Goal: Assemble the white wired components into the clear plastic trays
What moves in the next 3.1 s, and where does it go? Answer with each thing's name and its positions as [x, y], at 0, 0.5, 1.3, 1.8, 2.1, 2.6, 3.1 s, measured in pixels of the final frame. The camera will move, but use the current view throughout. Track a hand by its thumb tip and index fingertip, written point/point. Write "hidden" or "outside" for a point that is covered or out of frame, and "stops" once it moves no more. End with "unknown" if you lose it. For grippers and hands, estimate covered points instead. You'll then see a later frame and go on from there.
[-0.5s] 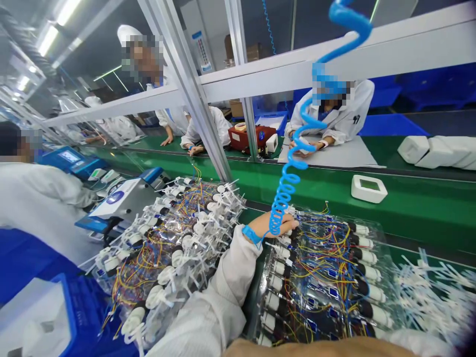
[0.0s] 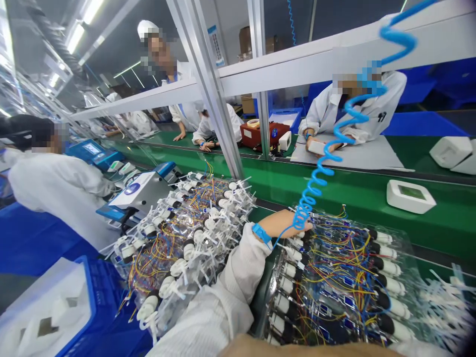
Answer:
left hand: [311, 228]/[304, 234] [304, 224]/[299, 228] [321, 306]/[320, 299] [333, 304]/[332, 282] [330, 296]/[330, 275] outside/[350, 325] outside

